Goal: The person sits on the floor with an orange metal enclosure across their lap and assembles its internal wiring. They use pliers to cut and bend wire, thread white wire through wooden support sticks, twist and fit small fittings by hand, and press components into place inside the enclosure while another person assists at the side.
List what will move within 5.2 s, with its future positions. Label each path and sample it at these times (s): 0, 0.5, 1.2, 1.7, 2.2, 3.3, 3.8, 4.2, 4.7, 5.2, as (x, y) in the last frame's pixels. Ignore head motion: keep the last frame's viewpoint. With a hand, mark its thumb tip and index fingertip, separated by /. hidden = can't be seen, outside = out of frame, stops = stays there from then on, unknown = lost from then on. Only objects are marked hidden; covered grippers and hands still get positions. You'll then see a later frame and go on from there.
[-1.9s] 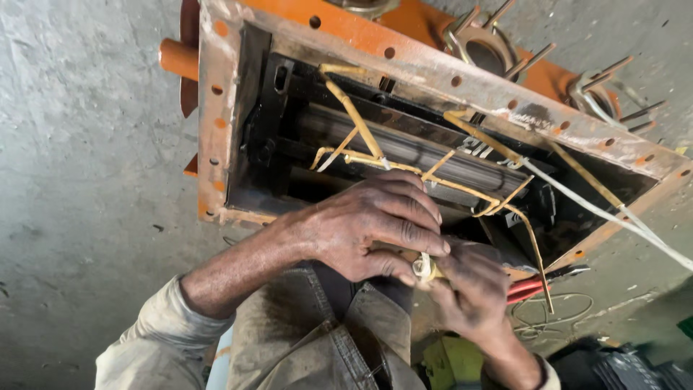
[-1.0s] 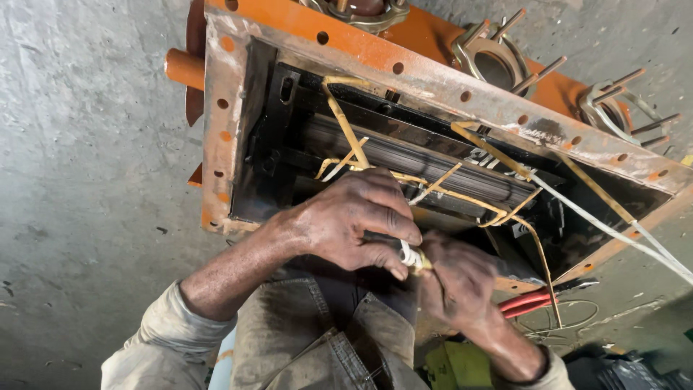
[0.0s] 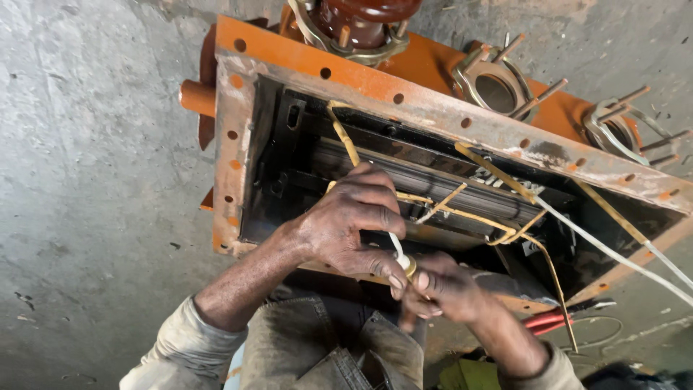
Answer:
brass terminal rod: (413, 277) (418, 280) (399, 235) (392, 226) (389, 226) (254, 51) outside (271, 3) (173, 35) (189, 57)
yellow-sleeved white lead wire: (348, 143) (347, 140) (334, 132) (332, 123) (332, 124) (338, 132) (346, 128) (304, 111) (294, 109) (318, 97)
left hand: (392, 288)/(396, 237) (388, 272)/(406, 229) (378, 245)/(387, 215) (372, 232)/(382, 193) (371, 225)/(378, 195) (318, 81)/(325, 81) (348, 40)/(347, 26) (305, 54)/(314, 51) (235, 67)/(263, 73) (230, 43)/(243, 31)
right hand: (422, 277)/(398, 297) (416, 273)/(400, 292) (398, 243)/(392, 233) (391, 245)/(376, 239) (393, 232)/(374, 246) (424, 244)/(438, 144) (363, 144)/(372, 119) (333, 131)/(335, 90) (298, 128)/(304, 110) (342, 133)/(341, 136)

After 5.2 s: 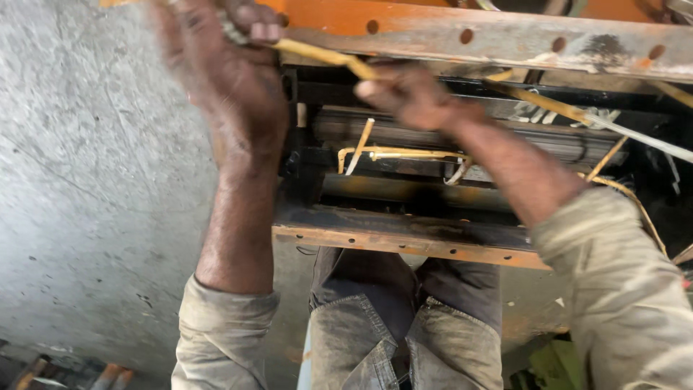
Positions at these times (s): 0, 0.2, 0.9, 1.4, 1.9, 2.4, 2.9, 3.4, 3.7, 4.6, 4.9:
brass terminal rod: (148, 25) (158, 33) (319, 88) (348, 63) (365, 67) (364, 63) (369, 67) hidden hidden hidden hidden
yellow-sleeved white lead wire: (319, 54) (359, 89) (410, 95) (400, 70) (400, 78) (388, 71) (419, 85) hidden hidden (343, 65) (360, 81)
left hand: (193, 3)/outside (234, 61)/(278, 67) (342, 93)/(340, 87) (325, 53)/(306, 50) (344, 48)/(350, 38) (295, 37)/(332, 28) (324, 7)/(335, 2) (306, 5)/(318, 7) (305, 50)/(321, 38) (289, 42)/(301, 44) (278, 40)/(301, 21)
right hand: (362, 94)/(365, 99) (399, 87)/(394, 84) (435, 104)/(433, 103) (430, 95)/(419, 65) (418, 70)/(424, 64) (414, 88)/(419, 51) (429, 106)/(417, 67) (373, 84)/(372, 60) (380, 56)/(374, 51) (370, 95)/(372, 63) (365, 89)/(368, 43)

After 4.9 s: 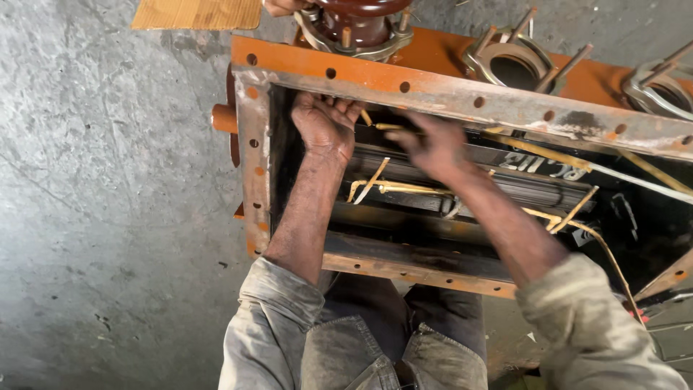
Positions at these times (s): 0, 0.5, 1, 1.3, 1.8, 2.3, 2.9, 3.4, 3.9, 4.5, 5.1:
yellow-sleeved white lead wire: (379, 126) (375, 122) (395, 115) (391, 115) hidden hidden hidden hidden hidden hidden hidden
left hand: (309, 84)/(331, 70) (312, 85)/(334, 81) (316, 78)/(331, 84) (308, 88)/(335, 84) (315, 80)/(332, 101) (350, 112)/(339, 113) (315, 88)/(329, 97) (330, 95)/(334, 90) (324, 83)/(339, 83) (317, 128)/(322, 112) (324, 117)/(326, 102)
right hand: (384, 133)/(391, 96) (412, 130)/(418, 109) (408, 126)/(399, 105) (403, 100)/(397, 77) (398, 118)/(391, 100) (390, 115)/(386, 98) (441, 58)/(442, 39) (407, 80)/(406, 66) (388, 111)/(385, 98) (378, 92)/(378, 85) (390, 76)/(392, 67)

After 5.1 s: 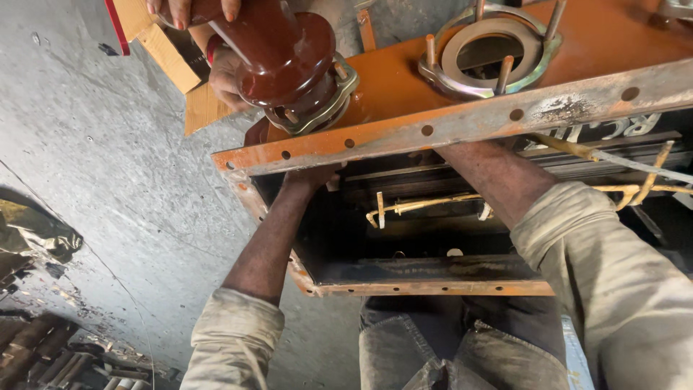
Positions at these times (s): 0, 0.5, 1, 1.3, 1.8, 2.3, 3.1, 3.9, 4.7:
left hand: (344, 154)/(341, 140) (345, 152)/(344, 145) (338, 159)/(335, 143) (347, 150)/(333, 130) (311, 144)/(324, 145) (298, 135)/(326, 130) (284, 121)/(313, 95) (299, 146)/(308, 117) (288, 149)/(309, 131)
right hand: (384, 101)/(386, 88) (377, 118)/(380, 103) (368, 129)/(370, 112) (357, 133)/(361, 114) (350, 139)/(360, 117) (355, 141)/(350, 123) (358, 133)/(357, 117) (358, 135)/(358, 118) (362, 123)/(363, 104)

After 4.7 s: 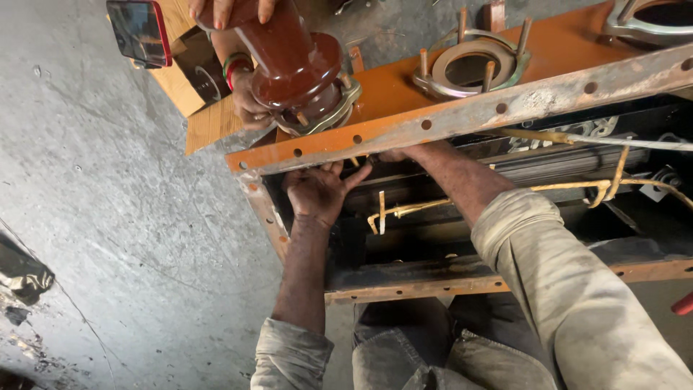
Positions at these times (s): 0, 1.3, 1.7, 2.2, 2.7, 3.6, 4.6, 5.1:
yellow-sleeved white lead wire: (585, 139) (585, 139) (585, 139) (585, 139) (570, 148) (613, 156) stops
red-handled pliers: (683, 304) (683, 304) (683, 304) (683, 304) (683, 304) outside outside outside
brass terminal rod: hidden hidden (426, 204) (426, 204) (426, 204) (426, 204) (434, 201) (417, 274)
left hand: (297, 155)/(318, 138) (368, 161)/(352, 148) (400, 257)/(391, 245) (555, 259)/(532, 239) (580, 145)/(545, 134) (439, 299)/(433, 289) (419, 213)/(395, 210) (401, 320)/(388, 297)
right hand: (364, 134)/(364, 119) (341, 134)/(346, 117) (478, 265)/(481, 257) outside outside outside outside outside

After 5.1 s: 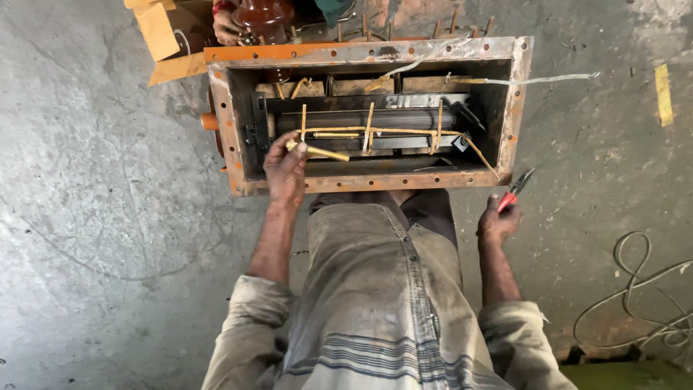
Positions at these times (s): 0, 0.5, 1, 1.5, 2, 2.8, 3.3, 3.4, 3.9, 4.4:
red-handled pliers: (512, 194) (510, 171) stops
brass terminal rod: (318, 152) (369, 213) (404, 208) (377, 228) (381, 229) (387, 214) (380, 199) (399, 189) (385, 182) (420, 146)
left hand: (301, 141)/(296, 131) (376, 198)/(388, 194) (418, 227)/(417, 206) (373, 236)/(377, 239) (382, 249)/(383, 221) (384, 225)/(385, 210) (392, 188)/(399, 198) (395, 192)/(396, 177) (407, 161)/(410, 173) (419, 144)/(416, 132)
right hand: (493, 191)/(504, 201) (484, 181)/(505, 169) (438, 226)/(446, 214) (389, 237)/(388, 230) (397, 240)/(396, 231) (405, 222)/(404, 213) (417, 197)/(417, 187) (420, 191)/(420, 182) (433, 168)/(432, 158) (445, 136)/(445, 128)

